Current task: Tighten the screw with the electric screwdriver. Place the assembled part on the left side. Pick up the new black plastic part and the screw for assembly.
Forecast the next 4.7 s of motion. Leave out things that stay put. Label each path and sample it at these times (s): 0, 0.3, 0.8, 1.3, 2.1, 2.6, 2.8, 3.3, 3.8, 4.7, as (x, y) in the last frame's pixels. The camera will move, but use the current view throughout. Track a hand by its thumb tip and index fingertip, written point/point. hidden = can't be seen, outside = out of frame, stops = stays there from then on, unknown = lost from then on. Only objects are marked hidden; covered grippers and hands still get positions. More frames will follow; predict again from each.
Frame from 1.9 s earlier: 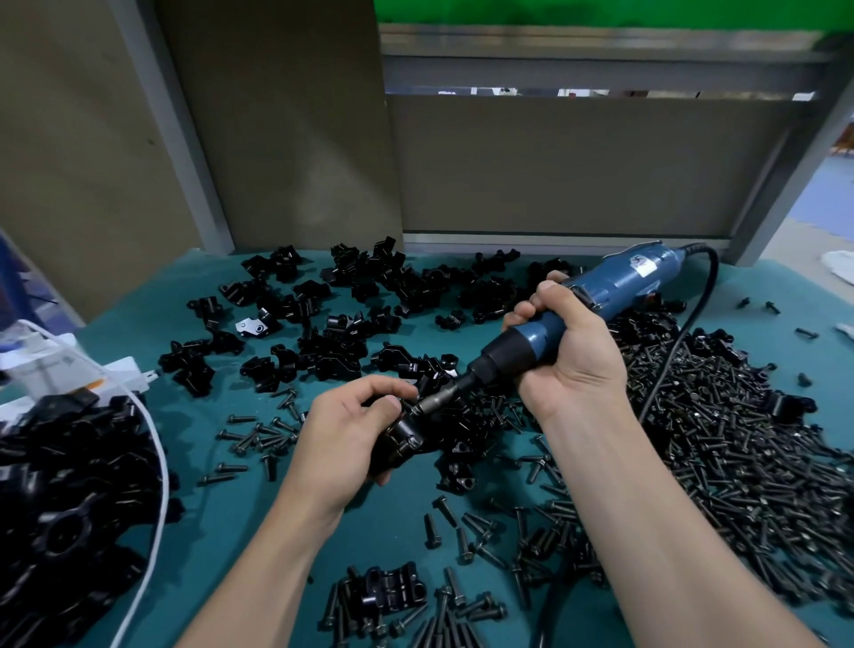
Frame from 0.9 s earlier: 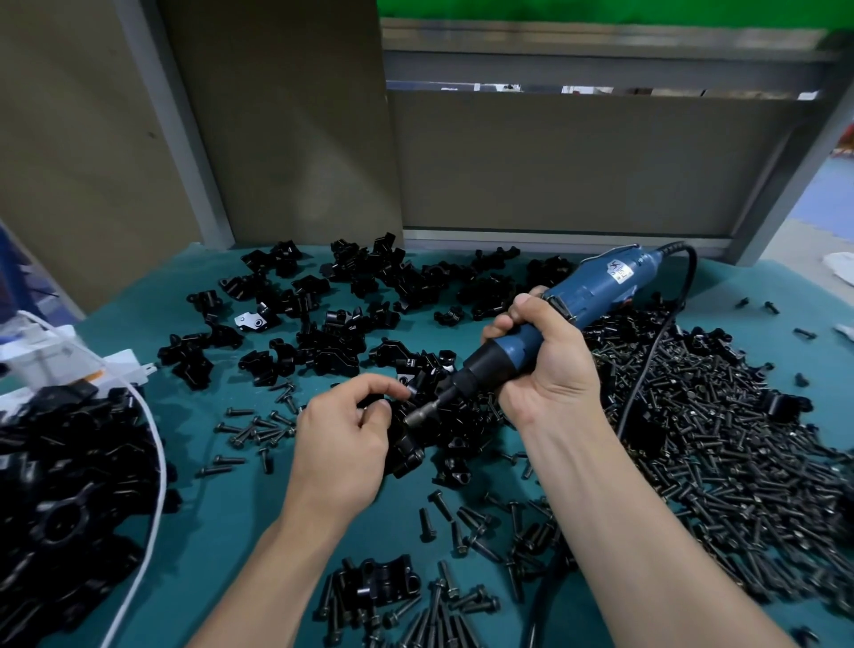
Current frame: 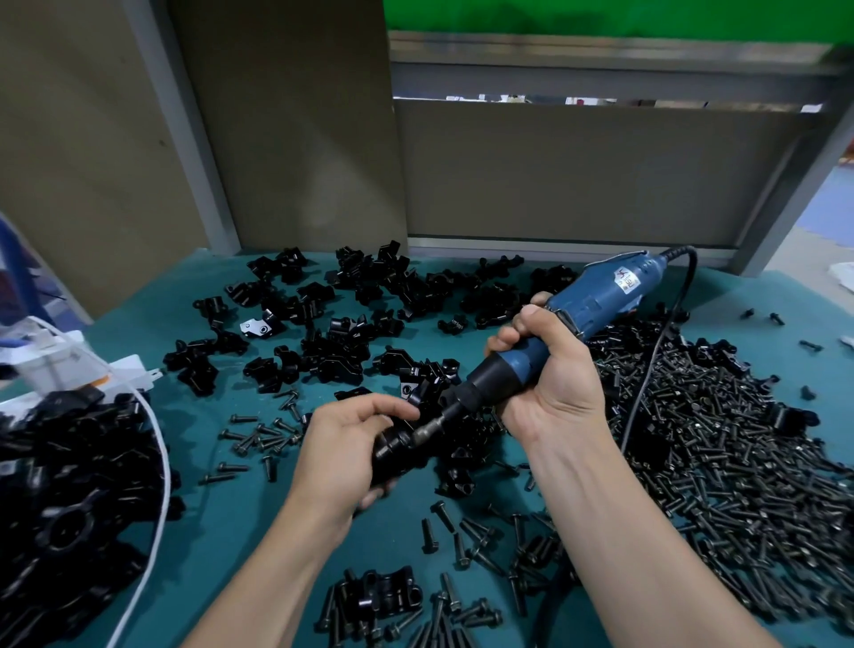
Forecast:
blue electric screwdriver: (554, 333) (556, 340) (598, 405) (528, 439) (507, 431) stops
assembled black clamp with screws: (394, 449) (382, 434) (308, 393) (177, 469) outside hidden hidden hidden hidden hidden
black plastic clamp body: hidden hidden hidden hidden hidden hidden hidden (413, 423) (403, 405) (419, 393)
left hand: (373, 421)/(411, 415) (384, 426)/(427, 413) (283, 355)/(356, 369) (230, 441)/(200, 422) outside (208, 495)/(158, 404) (351, 446)/(318, 375) (385, 422)/(391, 369) (431, 414)/(422, 351) (431, 408)/(433, 362)
right hand: (509, 314)/(530, 300) (528, 306)/(535, 292) (580, 351)/(574, 370) (525, 449)/(539, 440) (43, 569)/outside (348, 421)/(366, 385) (389, 429)/(390, 390) (432, 427)/(406, 393) (412, 375)/(419, 351) (434, 350)/(443, 407)

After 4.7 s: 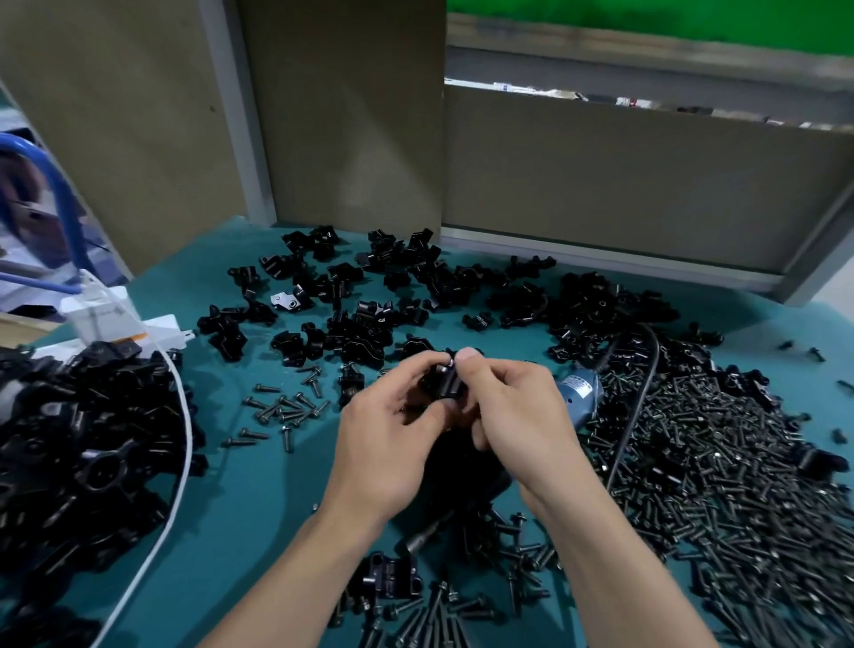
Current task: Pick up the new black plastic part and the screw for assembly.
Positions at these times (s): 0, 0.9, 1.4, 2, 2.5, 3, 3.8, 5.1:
black plastic clamp body: (440, 387) (369, 379) (352, 375) (365, 375) (370, 376) (368, 378) (417, 397) (383, 383)
small black clamp cap: hidden hidden hidden hidden hidden (438, 312) (464, 396) (505, 362)
left hand: (450, 403)/(458, 359) (380, 363)/(387, 352) (361, 363)/(378, 353) (383, 366)/(392, 362) (387, 368)/(394, 374) (388, 373)/(395, 383) (449, 400)/(437, 427) (407, 385)/(403, 401)
right hand: (460, 347)/(462, 404) (495, 372)/(480, 367) (450, 384)/(440, 361) (470, 355)/(440, 335) (471, 340)/(440, 321) (448, 318)/(438, 325) (468, 380)/(446, 393) (520, 355)/(501, 331)

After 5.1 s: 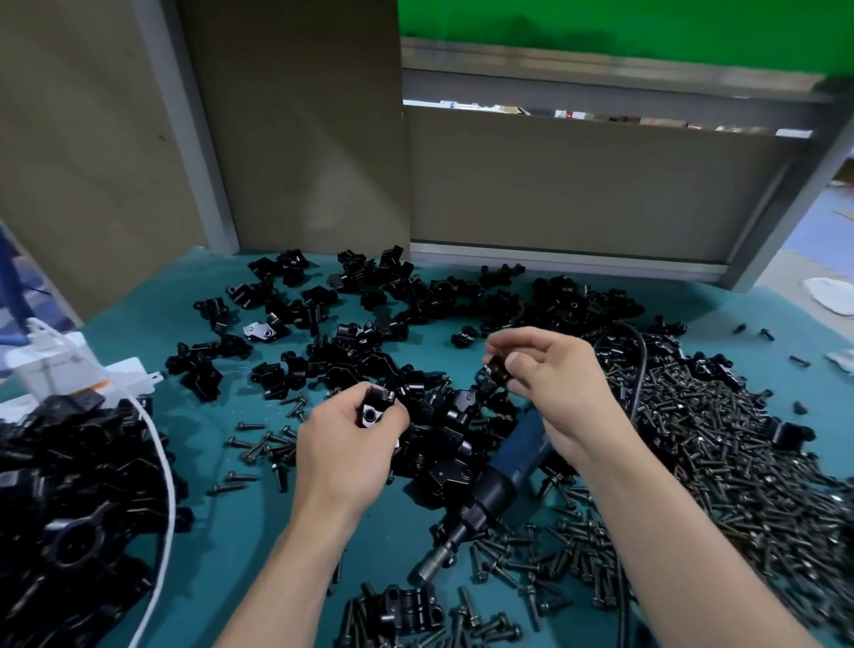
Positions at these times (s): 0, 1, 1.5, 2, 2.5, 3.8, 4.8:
black plastic clamp body: (376, 406) (384, 415) (406, 416) (393, 415) (402, 419) (399, 416) (410, 427)
small black clamp cap: (495, 371) (438, 395) (438, 387) (422, 400) (434, 397) (430, 394) (435, 424)
left hand: (401, 406)/(398, 422) (409, 423)/(414, 407) (421, 427)/(440, 408) (395, 423)/(426, 396) (415, 433)/(444, 408) (417, 451)/(417, 388) (443, 430)/(454, 398)
right hand: (509, 364)/(489, 341) (444, 414)/(440, 377) (422, 394)/(436, 376) (423, 425)/(425, 391) (434, 433)/(425, 380) (425, 410)/(418, 414) (419, 417)/(436, 446)

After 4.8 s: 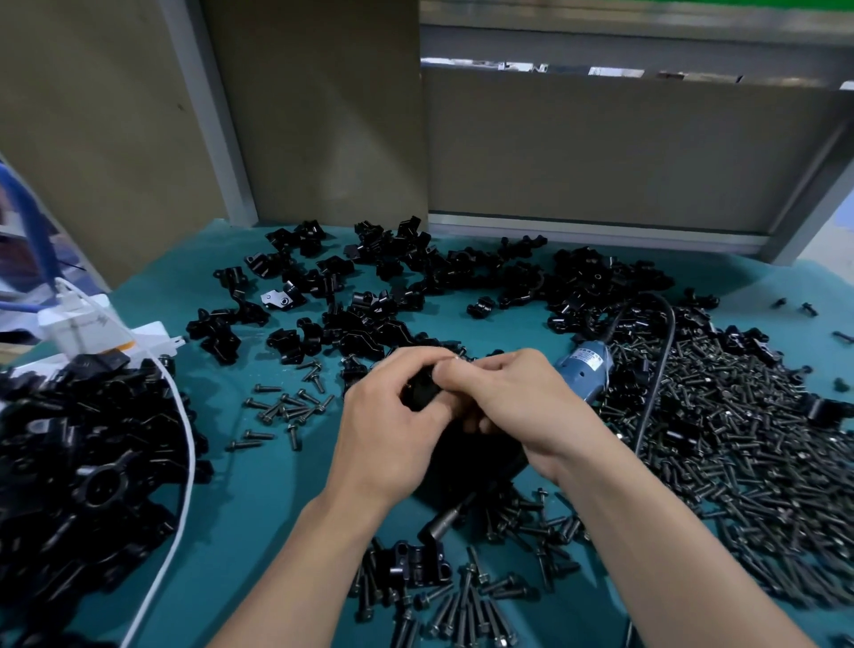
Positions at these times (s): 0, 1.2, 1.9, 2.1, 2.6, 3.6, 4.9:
black plastic clamp body: (422, 390) (430, 376) (424, 390) (426, 392) (436, 377) (434, 380) (434, 390)
small black clamp cap: (447, 387) (457, 366) (453, 364) (456, 364) (456, 370) (454, 375) (452, 386)
left hand: (456, 394)/(466, 361) (459, 389)/(442, 359) (449, 403)/(447, 324) (449, 400)/(460, 327) (453, 378)/(471, 373) (451, 381)/(459, 363) (438, 370)/(456, 367)
right hand: (431, 380)/(448, 409) (460, 378)/(462, 356) (438, 385)/(450, 406) (439, 373)/(467, 425) (463, 383)/(449, 358) (443, 406)/(456, 380) (532, 482)/(532, 468)

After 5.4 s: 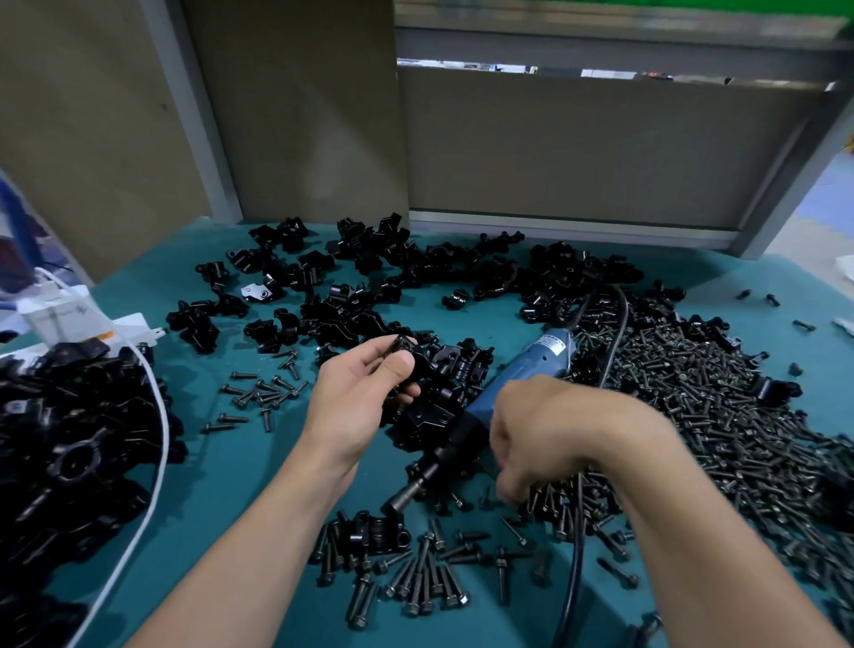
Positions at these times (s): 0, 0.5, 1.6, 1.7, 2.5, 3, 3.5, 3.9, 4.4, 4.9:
black plastic clamp body: (403, 370) (421, 365) (404, 366) (407, 362) (406, 356) (404, 355) (404, 362) (404, 365) (403, 376) (402, 378)
small black clamp cap: (420, 366) (440, 366) (428, 367) (427, 363) (424, 356) (424, 354) (425, 361) (426, 365) (427, 375) (425, 377)
dark metal screw: hidden (452, 349) (442, 351) (440, 357) (434, 357) (434, 361) (434, 353) (435, 356) (432, 361) (431, 364)
left hand: (408, 354)/(419, 343) (430, 366)/(445, 345) (415, 366)/(425, 347) (400, 354)/(408, 337) (428, 363)/(422, 327) (430, 358)/(426, 325) (426, 370)/(430, 331) (430, 376)/(433, 335) (431, 385)/(439, 346) (430, 389)/(441, 355)
right hand: (501, 500)/(515, 483) (458, 346)/(466, 337) (451, 344)/(457, 351) (449, 357)/(449, 353) (432, 359)/(423, 353) (433, 364)/(425, 360) (431, 362)/(443, 351) (444, 356)/(439, 350) (432, 357)/(441, 381) (440, 365)/(436, 385)

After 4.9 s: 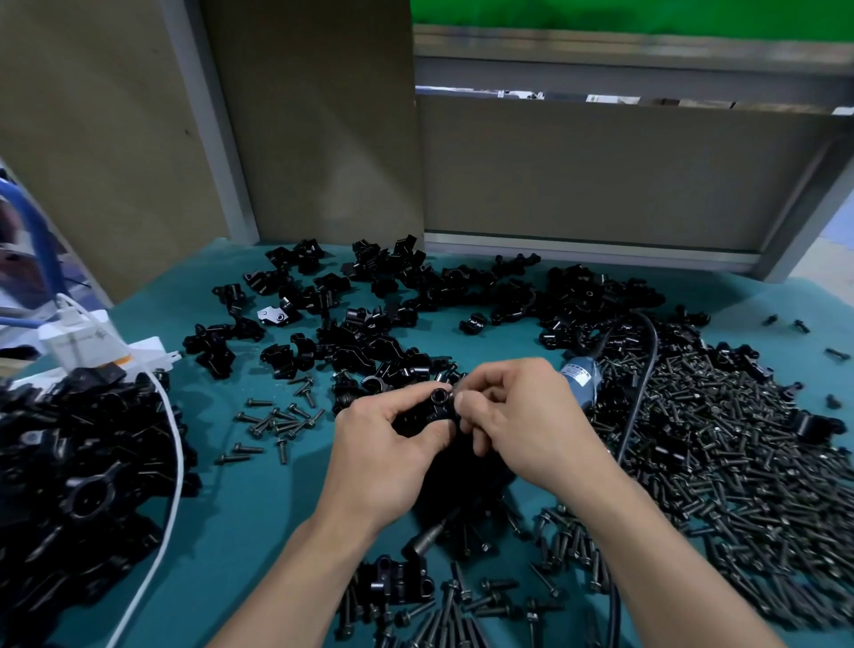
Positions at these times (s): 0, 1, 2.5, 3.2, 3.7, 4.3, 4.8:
black plastic clamp body: (424, 412) (424, 410) (421, 397) (396, 397) (416, 407) (417, 397) (419, 396)
small black clamp cap: (448, 410) (448, 409) (443, 396) (414, 392) (441, 407) (440, 400) (439, 399)
dark metal screw: (454, 395) (450, 392) (443, 379) (408, 379) hidden hidden hidden
dark metal screw: hidden hidden hidden hidden (463, 381) (452, 397) (450, 393)
left hand: (452, 422)/(466, 389) (445, 420)/(457, 381) (439, 398)/(456, 375) (427, 410)/(417, 386) (437, 412)/(436, 390) (436, 409)/(440, 380) (439, 409)/(442, 379)
right hand: (462, 396)/(459, 418) (453, 376)/(471, 428) (448, 362)/(468, 420) (512, 506)/(501, 513) (482, 362)/(470, 357) (460, 381)/(457, 390) (456, 381)/(449, 390)

